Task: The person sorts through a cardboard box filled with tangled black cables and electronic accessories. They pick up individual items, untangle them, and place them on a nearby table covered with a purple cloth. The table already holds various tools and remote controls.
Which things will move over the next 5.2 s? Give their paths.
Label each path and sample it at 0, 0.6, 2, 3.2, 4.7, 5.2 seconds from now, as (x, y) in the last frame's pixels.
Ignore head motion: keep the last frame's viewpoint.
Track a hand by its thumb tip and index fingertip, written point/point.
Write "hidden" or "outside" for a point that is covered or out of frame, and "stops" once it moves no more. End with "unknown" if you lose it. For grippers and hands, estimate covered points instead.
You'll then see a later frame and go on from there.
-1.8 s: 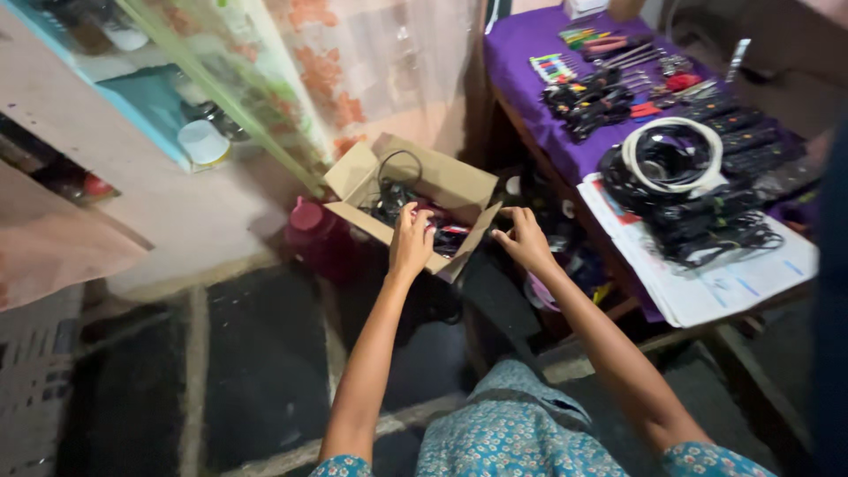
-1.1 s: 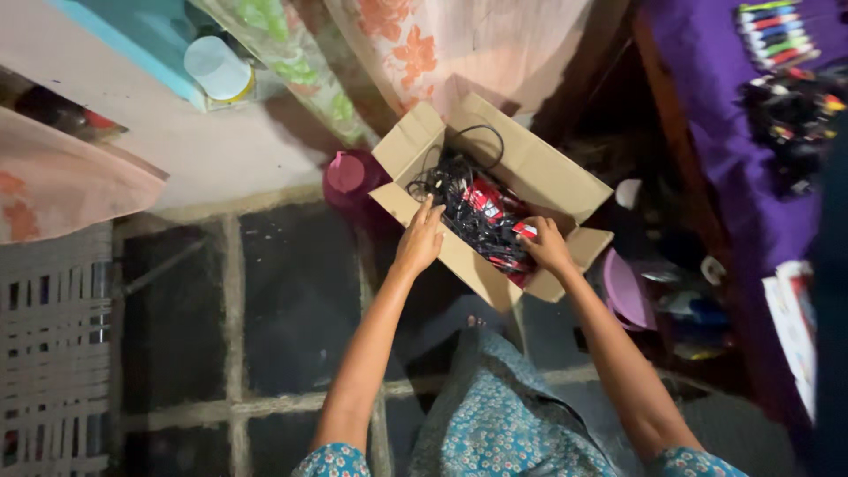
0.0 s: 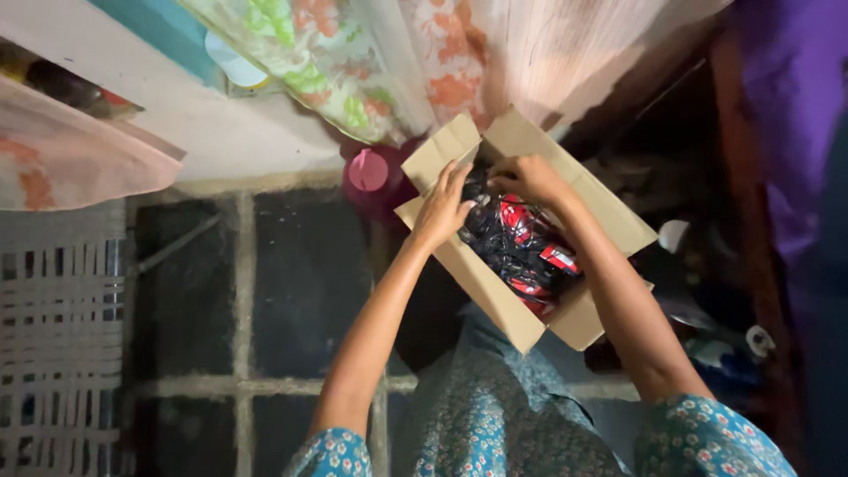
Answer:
black coaxial cable: (493, 179) (579, 153) (632, 185) (495, 262) (607, 217) (623, 201)
left hand: (470, 204)/(466, 164) (506, 153)/(507, 151) (555, 171)/(559, 179) (479, 194)/(482, 186) (574, 192)/(574, 207) (571, 190)/(571, 205)
right hand: (492, 184)/(491, 177) (649, 160)/(637, 169) (641, 240)/(647, 233) (528, 312)/(528, 304) (629, 252)/(621, 248) (649, 261)/(657, 241)

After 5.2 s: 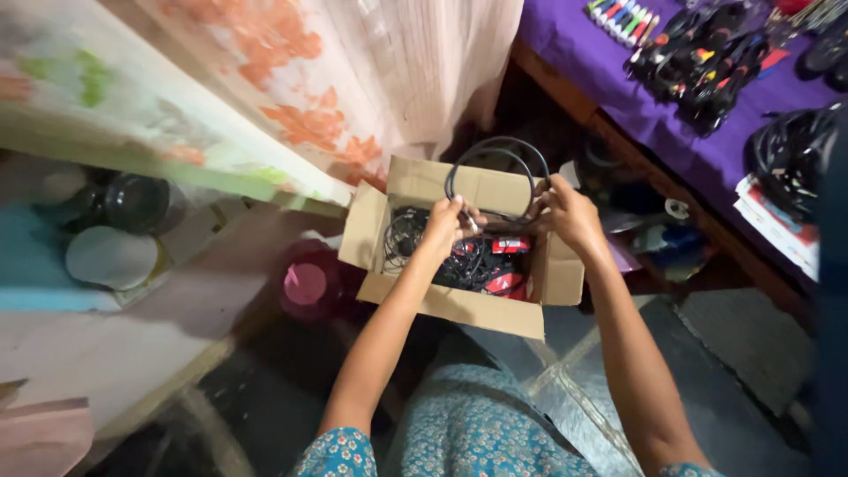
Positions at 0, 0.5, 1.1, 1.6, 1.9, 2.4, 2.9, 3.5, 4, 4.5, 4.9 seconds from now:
black coaxial cable: (498, 179) (512, 161) (547, 129) (629, 113) (711, 105) outside outside (824, 133) outside outside outside
left hand: (458, 196)/(466, 206) (470, 190)/(478, 198) (491, 154)/(498, 164) (595, 146)/(594, 151) (698, 131)/(695, 134) outside (830, 134)/(830, 136) (845, 144)/(826, 130) (845, 158)/(818, 129) (581, 237)/(570, 231) (469, 291)/(469, 279)
right hand: (545, 207)/(540, 189) (563, 169)/(558, 163) (599, 187)/(579, 176) (651, 184)/(675, 164) (771, 190)/(765, 185) outside outside outside outside (625, 249)/(626, 221) (529, 282)/(525, 258)

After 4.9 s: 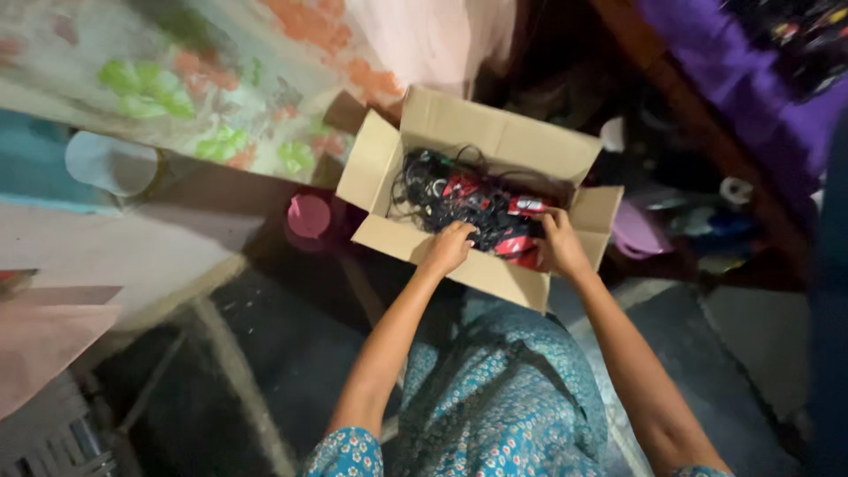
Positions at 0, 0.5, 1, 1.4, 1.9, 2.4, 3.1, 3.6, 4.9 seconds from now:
black power cord: hidden (492, 239) (494, 254) (492, 249) (479, 250) (478, 228) (523, 134) (588, 48) (614, 77)
left hand: (471, 243)/(473, 230) (482, 246)/(484, 243) (486, 258)/(487, 255) (482, 255)/(479, 252) (456, 239)/(455, 241) (446, 229)/(466, 211) (504, 157)/(514, 138) (544, 87)/(550, 86) (586, 55)/(607, 55)
right hand: (537, 242)/(537, 216) (508, 258)/(511, 240) (495, 267)/(500, 261) (501, 265)/(506, 257) (489, 272)/(490, 265) (503, 245)/(501, 234) (547, 131)/(542, 128) (611, 75)/(602, 62) (643, 146)/(628, 123)

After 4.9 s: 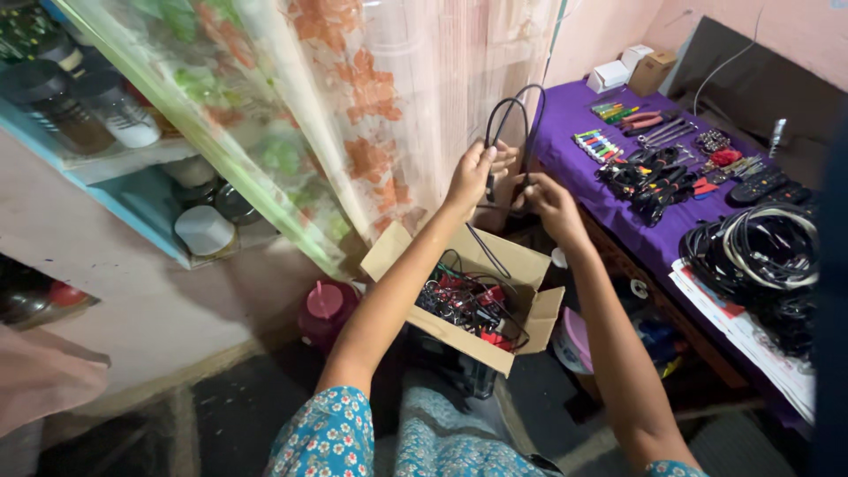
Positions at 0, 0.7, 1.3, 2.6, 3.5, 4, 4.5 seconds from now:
black power cord: (506, 159) (493, 166) (507, 196) (505, 214) (468, 294) (446, 308) (433, 312)
left hand: (492, 149)/(502, 151) (493, 135)/(499, 138) (493, 182)/(485, 184) (482, 243)/(484, 212) (455, 300)/(455, 295) (436, 316)/(435, 305) (426, 318)/(424, 309)
right hand: (525, 189)/(517, 181) (497, 224)/(504, 216) (562, 174)/(547, 178) (509, 192)/(520, 189) (502, 319)/(496, 321) (457, 353)/(453, 343) (441, 353)/(439, 336)

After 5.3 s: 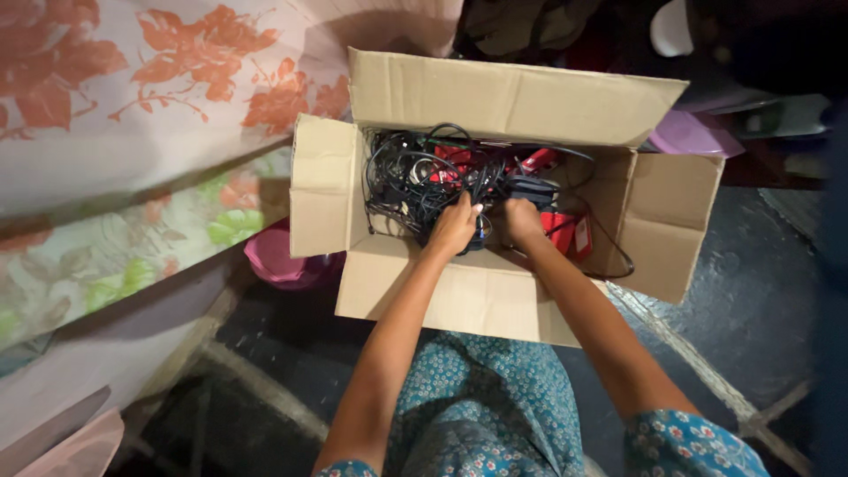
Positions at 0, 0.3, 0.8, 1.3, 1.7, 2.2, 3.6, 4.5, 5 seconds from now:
black power cord: (478, 192) (478, 188) (486, 177) (600, 182) (691, 195) outside hidden outside hidden
rubber band: hidden hidden (520, 222) (638, 248) (815, 346) outside hidden hidden hidden
left hand: (479, 206)/(469, 202) (478, 206)/(471, 197) (486, 199)/(475, 180) (619, 242)/(619, 231) (760, 342)/(766, 312) outside unknown
right hand: (494, 220)/(494, 214) (494, 217)/(503, 215) (524, 220)/(525, 220) (631, 255)/(644, 255) (833, 376)/outside unknown

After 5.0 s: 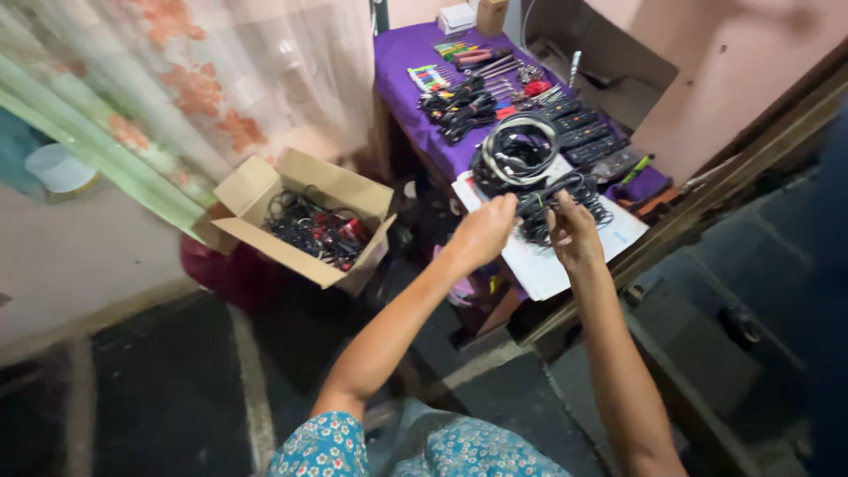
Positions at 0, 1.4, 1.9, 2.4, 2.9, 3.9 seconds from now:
black power cord: (537, 205) (569, 243) (528, 225) (528, 225) hidden hidden
left hand: (518, 221)/(508, 210) (557, 261)/(558, 231) (396, 239)/(390, 208) (253, 260)/(235, 232) (244, 255)/(242, 232) (253, 246)/(250, 229)
right hand: (566, 196)/(561, 204) (584, 229)/(612, 236) (428, 201)/(437, 202) (290, 229)/(301, 224) (303, 232)/(307, 226) (289, 252)/(285, 242)

